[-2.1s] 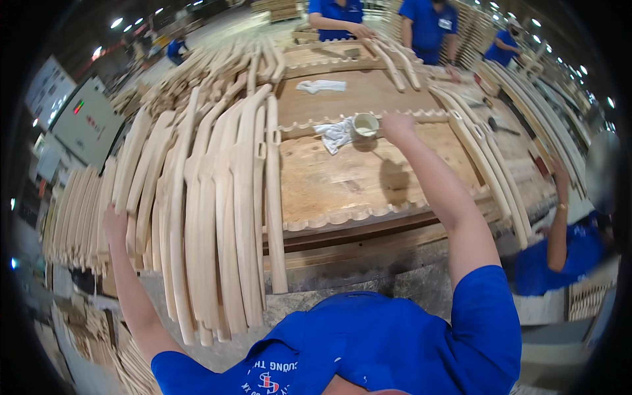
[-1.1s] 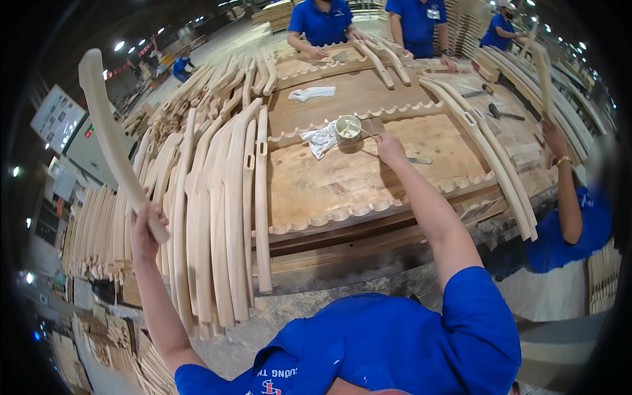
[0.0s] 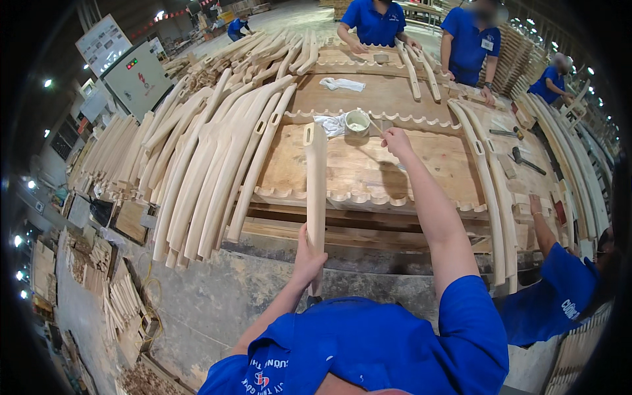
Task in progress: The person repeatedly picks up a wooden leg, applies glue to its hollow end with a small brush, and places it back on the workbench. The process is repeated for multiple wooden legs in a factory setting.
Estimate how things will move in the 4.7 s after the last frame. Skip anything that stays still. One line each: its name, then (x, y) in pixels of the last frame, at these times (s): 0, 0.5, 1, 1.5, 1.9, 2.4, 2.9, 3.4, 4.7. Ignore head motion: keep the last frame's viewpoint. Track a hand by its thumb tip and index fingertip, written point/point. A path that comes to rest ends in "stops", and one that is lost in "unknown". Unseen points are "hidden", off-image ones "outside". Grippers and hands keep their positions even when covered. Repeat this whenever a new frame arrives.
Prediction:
thin wooden glue brush: (376, 126) (363, 129) (358, 139) (348, 131) (346, 133) (345, 134) (351, 134) (348, 143) (350, 143)
right hand: (382, 134)/(382, 137) (373, 133)/(376, 136) (374, 149)/(377, 149) (364, 137)/(364, 139) (360, 137)/(362, 136) (360, 136)/(362, 136) (365, 139)/(367, 138) (361, 145)/(364, 146) (363, 144)/(366, 144)

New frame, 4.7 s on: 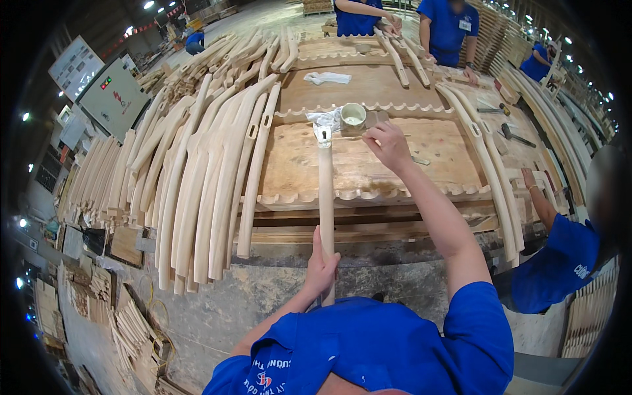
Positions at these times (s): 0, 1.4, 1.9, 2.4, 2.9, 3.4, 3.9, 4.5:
thin wooden glue brush: (352, 138) (348, 128) (345, 128) (347, 138) (349, 128) (346, 128) (344, 142) (329, 128)
right hand: (365, 138)/(368, 138) (365, 129)/(366, 129) (360, 131)/(363, 130) (358, 139)/(363, 138) (360, 131)/(365, 131) (357, 129)/(361, 130) (356, 142)/(362, 140) (340, 117)/(343, 117)

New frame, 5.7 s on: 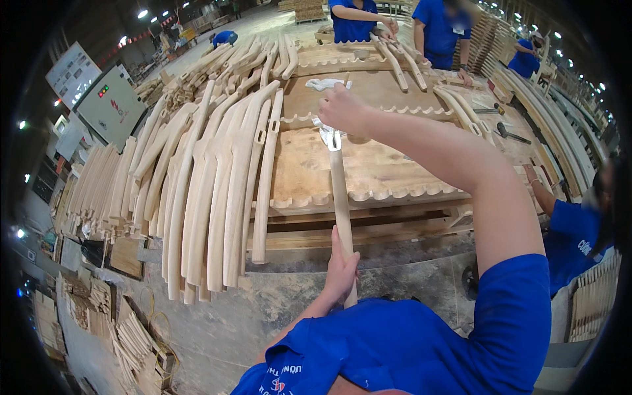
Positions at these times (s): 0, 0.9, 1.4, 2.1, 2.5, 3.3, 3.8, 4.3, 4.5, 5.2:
thin wooden glue brush: (332, 132) (354, 131) (353, 138) (359, 143) (375, 146) (540, 279) (539, 266) (464, 200) (428, 187) (432, 216)
short curved wooden leg with slot: (341, 209) (341, 205) (341, 208) (341, 208) (347, 204) (471, 139) (472, 145) stops
short curved wooden leg with slot: (150, 147) (150, 147) (150, 147) (150, 147) (150, 147) (150, 147) (150, 147) (150, 147) (150, 147) (148, 131)
left hand: (356, 256)/(334, 229) (354, 255)/(330, 229) (354, 255)/(330, 229) (355, 254)/(332, 228) (361, 262)/(351, 249) (478, 159)/(462, 144) (468, 165)/(459, 154) (253, 147)/(245, 138) (168, 186)/(163, 182) (154, 168)/(148, 161)
right hand: (335, 117)/(336, 116) (365, 130)/(363, 131) (365, 138)/(366, 141) (370, 143)/(367, 146) (385, 146)/(385, 145) (534, 289)/(532, 288) (529, 280)/(527, 278) (466, 218)/(460, 217) (434, 212)/(428, 212) (430, 242)/(425, 240)

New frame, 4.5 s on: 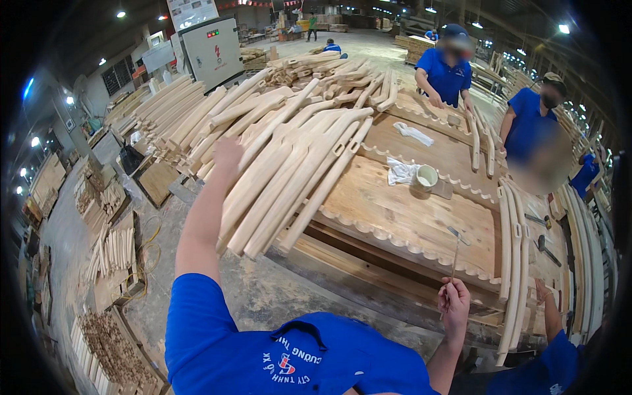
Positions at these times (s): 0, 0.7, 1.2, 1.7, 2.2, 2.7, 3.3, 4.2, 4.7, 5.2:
thin wooden glue brush: (455, 260) (447, 286) (444, 261) (452, 242) (448, 177) (432, 179) (436, 186) (432, 188) (428, 183) (421, 178)
short curved wooden leg with slot: (237, 111) (242, 91) (258, 87) (334, 166) (348, 173) (396, 222) (391, 228) (381, 235) stops
left hand: (238, 145)/(234, 139) (231, 124)/(228, 115) (233, 115)/(224, 100) (267, 168)/(293, 152) (299, 213)/(294, 189) (346, 282)/(350, 275) (361, 286)/(361, 277) (358, 285)/(356, 287) (360, 283)/(359, 287) (362, 282)/(363, 286)
right hand: (451, 283)/(445, 281) (435, 307)/(431, 304) (436, 281)/(431, 278) (450, 266)/(443, 262) (456, 181)/(455, 180) (442, 182)/(441, 180) (439, 199)/(440, 199) (440, 195)/(441, 197) (437, 187)/(437, 190) (432, 184)/(435, 187)

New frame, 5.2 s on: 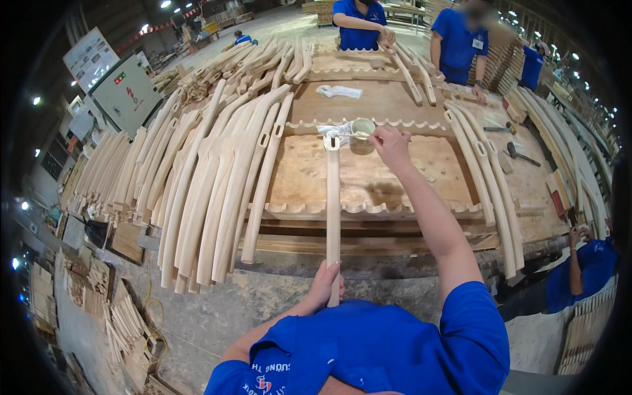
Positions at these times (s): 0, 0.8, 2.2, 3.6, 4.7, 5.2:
thin wooden glue brush: (355, 135) (355, 140) (354, 147) (352, 138) (334, 136) (333, 138)
left hand: (337, 262)/(341, 264) (336, 262)/(341, 264) (335, 262)/(340, 264) (336, 261)/(342, 263) (345, 264)/(342, 255) (341, 264)/(336, 249)
right hand: (370, 137)/(375, 139) (367, 142)/(372, 142) (368, 145)/(373, 147) (364, 142)/(368, 142) (339, 124)/(339, 125) (341, 124)/(344, 125)

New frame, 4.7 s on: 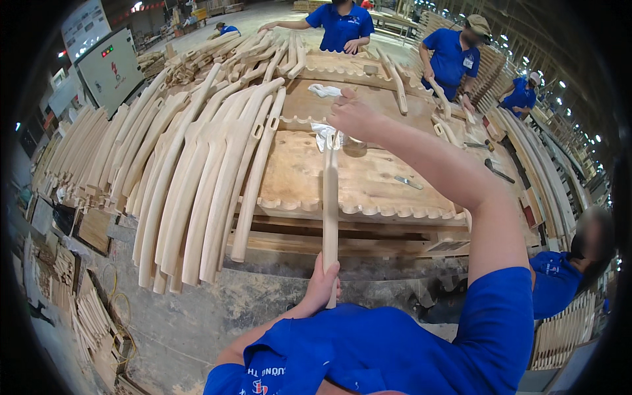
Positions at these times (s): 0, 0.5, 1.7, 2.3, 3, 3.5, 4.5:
thin wooden glue brush: (336, 135) (334, 137) (347, 137) (351, 142) (350, 158) (371, 181) (363, 133)
short curved wooden leg with slot: (331, 212) (328, 213) (320, 211) (321, 211) (318, 209) (318, 207) (324, 207)
left hand: (337, 264)/(332, 254) (332, 263)/(325, 249) (323, 265)/(321, 258) (323, 266)/(323, 261) (319, 265)/(318, 259) (318, 264)/(314, 255) (320, 265)/(316, 249)
right hand: (343, 124)/(342, 124) (344, 124)/(346, 126) (365, 141)/(368, 145) (366, 147)/(372, 149) (370, 163)/(374, 164) (388, 191)/(383, 200) (382, 139)/(385, 139)

